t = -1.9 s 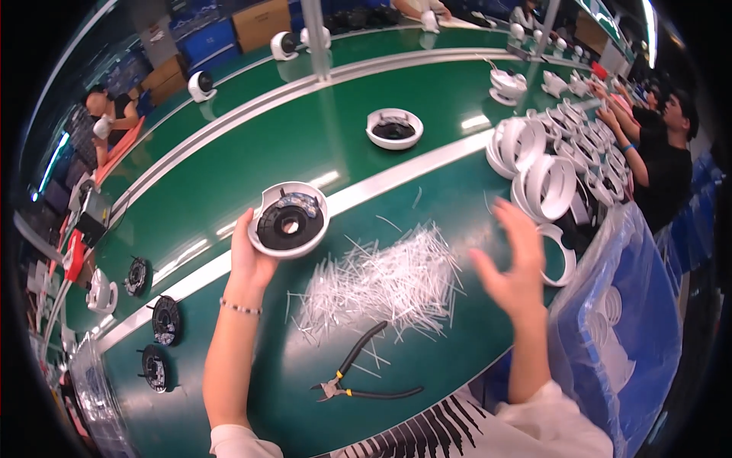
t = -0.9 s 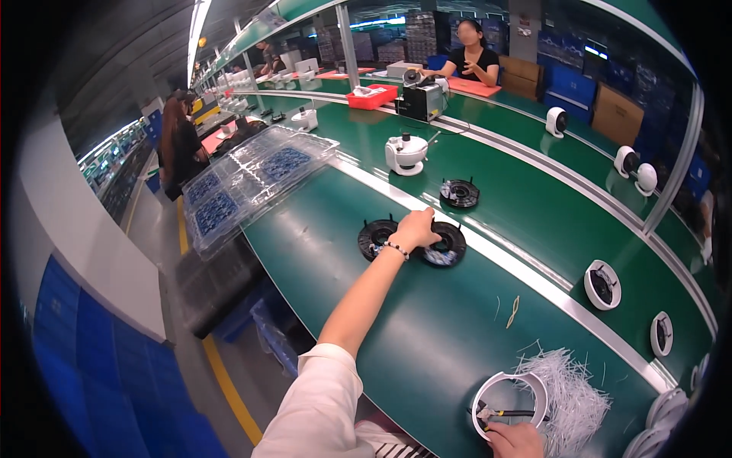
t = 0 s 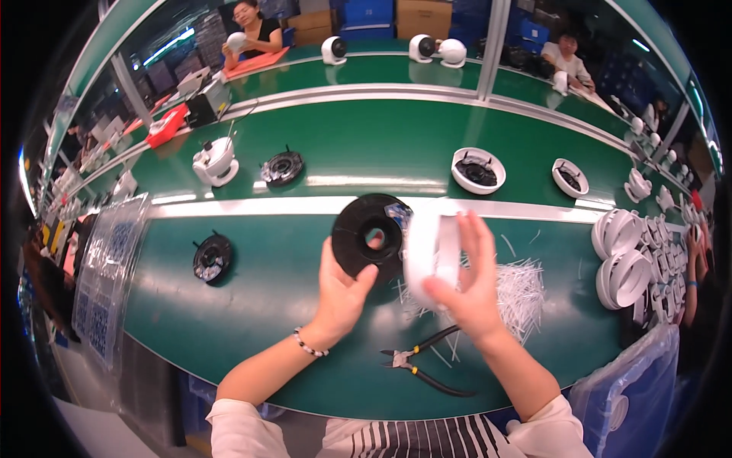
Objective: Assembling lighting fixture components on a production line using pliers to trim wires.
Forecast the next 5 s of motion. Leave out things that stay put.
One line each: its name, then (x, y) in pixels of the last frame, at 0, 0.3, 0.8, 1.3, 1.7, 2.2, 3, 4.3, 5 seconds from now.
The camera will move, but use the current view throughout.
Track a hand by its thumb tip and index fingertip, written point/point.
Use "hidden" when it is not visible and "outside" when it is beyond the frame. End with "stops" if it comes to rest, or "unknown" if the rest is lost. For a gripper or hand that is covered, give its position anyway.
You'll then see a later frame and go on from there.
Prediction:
black and yellow cutting pliers: (416, 361) (416, 361) (416, 361) (416, 361) (416, 361) (416, 361) (416, 361) (426, 369) (467, 302)
black disc with circuit board: (373, 238) (404, 247) (408, 263) (403, 266) (407, 267) (411, 277) (432, 167) (554, 175) (554, 175)
white plastic ring: (432, 252) (419, 251) (409, 260) (404, 268) (404, 268) (406, 276) (431, 164) (554, 174) (554, 174)
black disc with circuit board: (281, 167) (281, 167) (281, 167) (281, 167) (281, 167) (281, 167) (281, 167) (278, 254) (271, 256)
white fixture housing with wires: (215, 161) (215, 161) (215, 161) (215, 161) (215, 161) (215, 161) (215, 161) (215, 161) (335, 137)
left hand: (379, 268)/(356, 227) (370, 233)/(410, 221) (381, 216)/(423, 222) (385, 219)/(421, 224) (367, 207)/(429, 221) (398, 230)/(434, 242) (422, 146)/(417, 150) (270, 227)/(271, 209) (336, 138)/(341, 143)
right hand: (418, 284)/(470, 213) (398, 289)/(460, 205) (403, 297)/(438, 203) (406, 313)/(425, 211) (407, 317)/(425, 210) (404, 317)/(445, 220) (423, 381)/(419, 333) (466, 385)/(445, 347) (492, 346)/(464, 299)

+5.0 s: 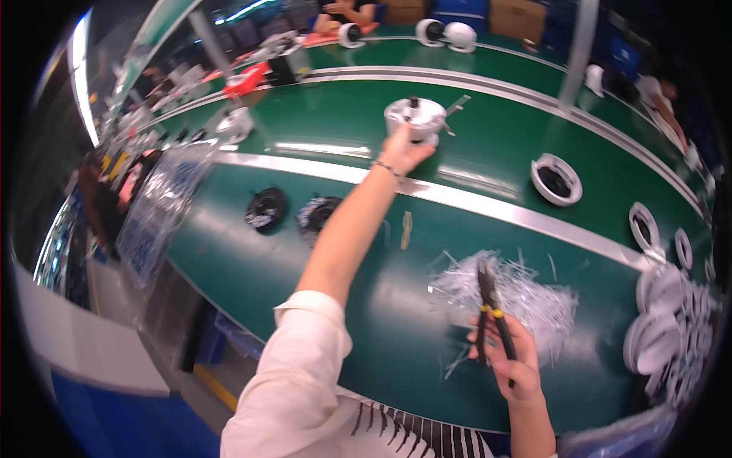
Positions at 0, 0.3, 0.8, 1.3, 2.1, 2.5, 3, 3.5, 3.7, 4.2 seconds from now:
black and yellow cutting pliers: (491, 311) (499, 304) (529, 278) (527, 279) (527, 282) (529, 287) (436, 356) (409, 348) (422, 348) (422, 348)
white fixture housing with wires: (414, 120) (431, 122) (515, 199) (536, 226) (528, 219) (514, 184) (499, 139) (545, 167) stops
left hand: (415, 122)/(420, 127) (423, 124)/(424, 124) (473, 217)/(459, 169) (497, 246)/(484, 187) (493, 241)/(480, 184) (483, 208)/(464, 156) (486, 139)/(493, 144) (429, 219)/(435, 194) (416, 238)/(422, 201) (359, 176)/(366, 137)
right hand: (498, 363)/(491, 309) (502, 358)/(491, 304) (523, 318)/(545, 286) (519, 315)/(543, 285) (519, 316)/(538, 289) (521, 325)/(533, 294) (457, 385)/(449, 346) (412, 380)/(420, 344) (555, 323)/(580, 302) (667, 335)/(665, 344)

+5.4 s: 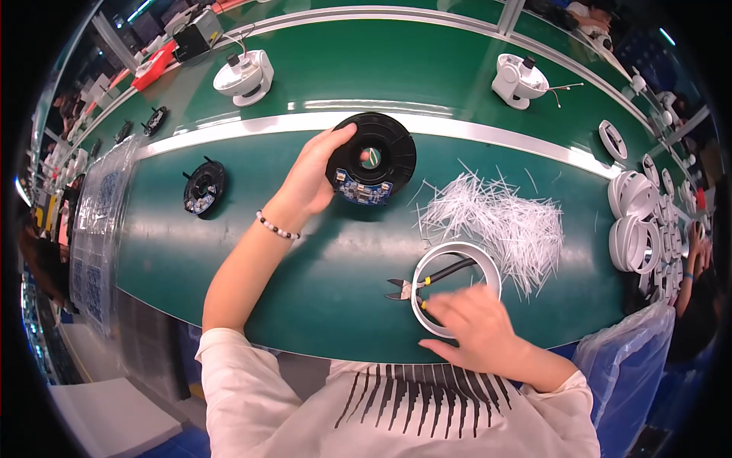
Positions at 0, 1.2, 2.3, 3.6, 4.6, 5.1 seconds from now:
black and yellow cutting pliers: (426, 292) (426, 292) (426, 292) (425, 297) (552, 174) (553, 177)
black disc with circuit board: (371, 158) (472, 200) (474, 204) (566, 110) stops
white plastic ring: (455, 289) (477, 202) (471, 202) (565, 109) stops
white fixture housing with wires: (244, 77) (244, 77) (244, 77) (353, 66) (545, 123) (572, 134)
left hand: (350, 130)/(367, 128) (435, 151)/(475, 167) (428, 143)/(489, 171) (377, 62)/(390, 74) (490, 139)/(499, 90) (494, 143)/(507, 94)
right hand: (436, 341)/(436, 303) (450, 254)/(519, 163) (433, 256)/(514, 168) (470, 346)/(458, 286) (571, 205)/(525, 182) (573, 205)/(525, 187)

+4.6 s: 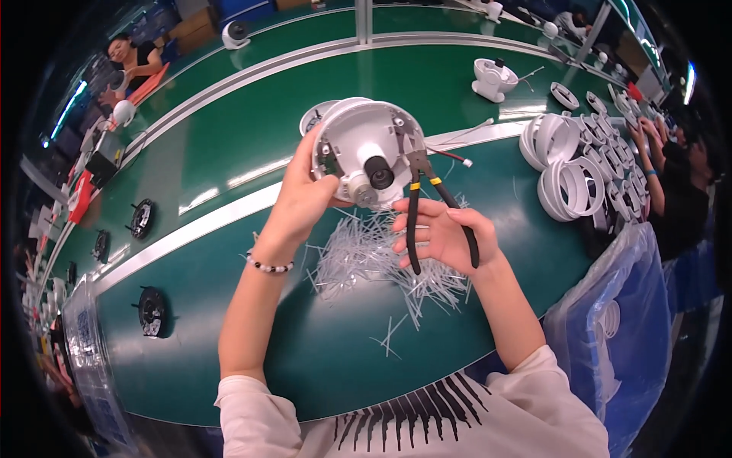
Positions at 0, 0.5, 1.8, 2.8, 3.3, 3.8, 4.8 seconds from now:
black and yellow cutting pliers: (426, 183) (430, 184) (335, 372) (344, 364) stops
white fixture housing with wires: (366, 152) (385, 157) (275, 123) (255, 132) stops
black disc with circuit board: (143, 218) (143, 218) (143, 218) (143, 218) (187, 189) (170, 183) (254, 142)
white plastic ring: (568, 189) (568, 189) (568, 189) (574, 190) (571, 190) (568, 191) (323, 302)
left hand: (343, 183)/(340, 124) (344, 187)/(346, 126) (252, 138)/(262, 138) (161, 150)/(166, 146) (200, 175)/(181, 174) (193, 165)/(187, 158) (278, 141)/(267, 121)
right hand: (453, 209)/(398, 206) (457, 208)/(400, 211) (365, 374)/(330, 355) (562, 187)/(575, 186) (577, 177)/(581, 186) (579, 177)/(582, 182) (342, 346)/(331, 252)

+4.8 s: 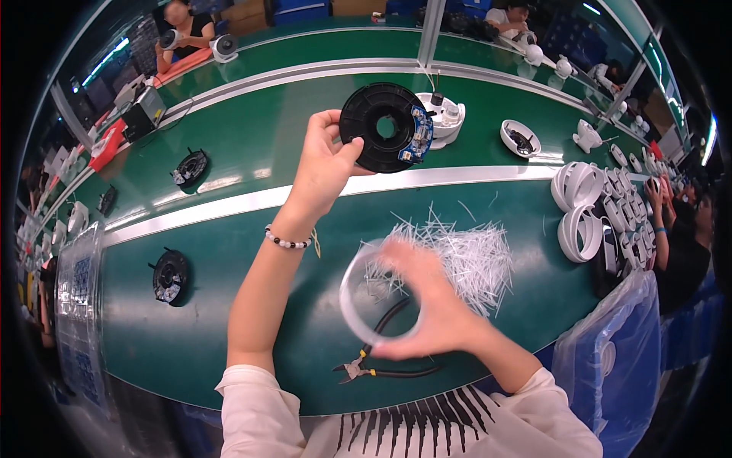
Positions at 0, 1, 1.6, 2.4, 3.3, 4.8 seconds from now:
black disc with circuit board: (385, 127) (440, 223) (448, 228) (457, 220) (440, 162) (516, 151)
white plastic ring: (382, 293) (462, 221) (436, 235) (466, 218) (438, 160) (516, 150)
left hand: (363, 136)/(352, 115) (405, 185)/(442, 191) (413, 181)/(456, 203) (415, 182)/(462, 191) (380, 132)/(398, 138) (452, 431)/(465, 419)
right hand: (389, 339)/(397, 247) (428, 278)/(487, 185) (429, 274)/(470, 186) (420, 260)/(491, 191) (494, 221)/(530, 191) (474, 399)/(468, 395)

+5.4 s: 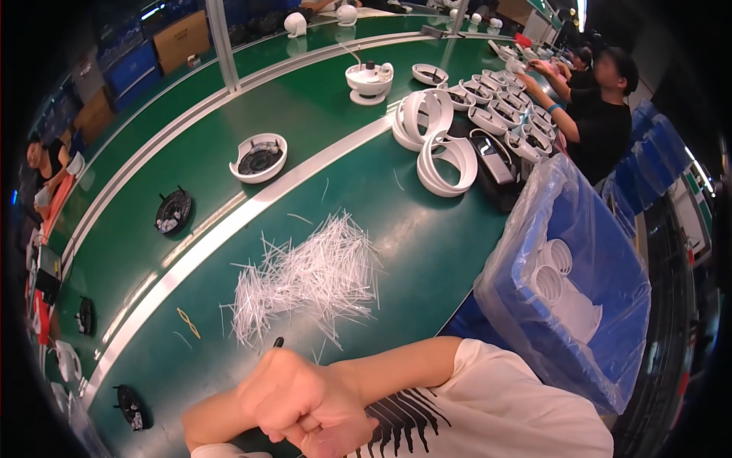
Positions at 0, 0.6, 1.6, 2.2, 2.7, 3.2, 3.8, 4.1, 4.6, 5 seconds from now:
black disc with circuit board: (174, 212) (174, 212) (187, 216) (178, 265) (167, 273) (206, 317) (205, 312) (209, 320) (215, 264) (203, 186)
white plastic ring: (447, 165) (450, 166) (378, 179) (264, 369) (237, 259) (240, 294) (235, 301) (237, 306) (228, 256) (212, 186)
left hand: (318, 449)/outside (180, 210)/(182, 180) (184, 216)/(180, 211) (188, 264)/(181, 254) (191, 273)/(175, 254) (181, 274)/(229, 261) (185, 279)/(225, 257) (174, 282)/(232, 262) (185, 250)/(217, 232) (187, 178)/(202, 174)
right hand: (307, 453)/(304, 418) (453, 170)/(469, 157) (380, 230)/(386, 231) (286, 410)/(248, 355) (227, 318)/(254, 209) (241, 338)/(231, 242) (240, 344)/(215, 259) (250, 347)/(211, 256) (251, 301)/(253, 203) (429, 170)/(440, 169)

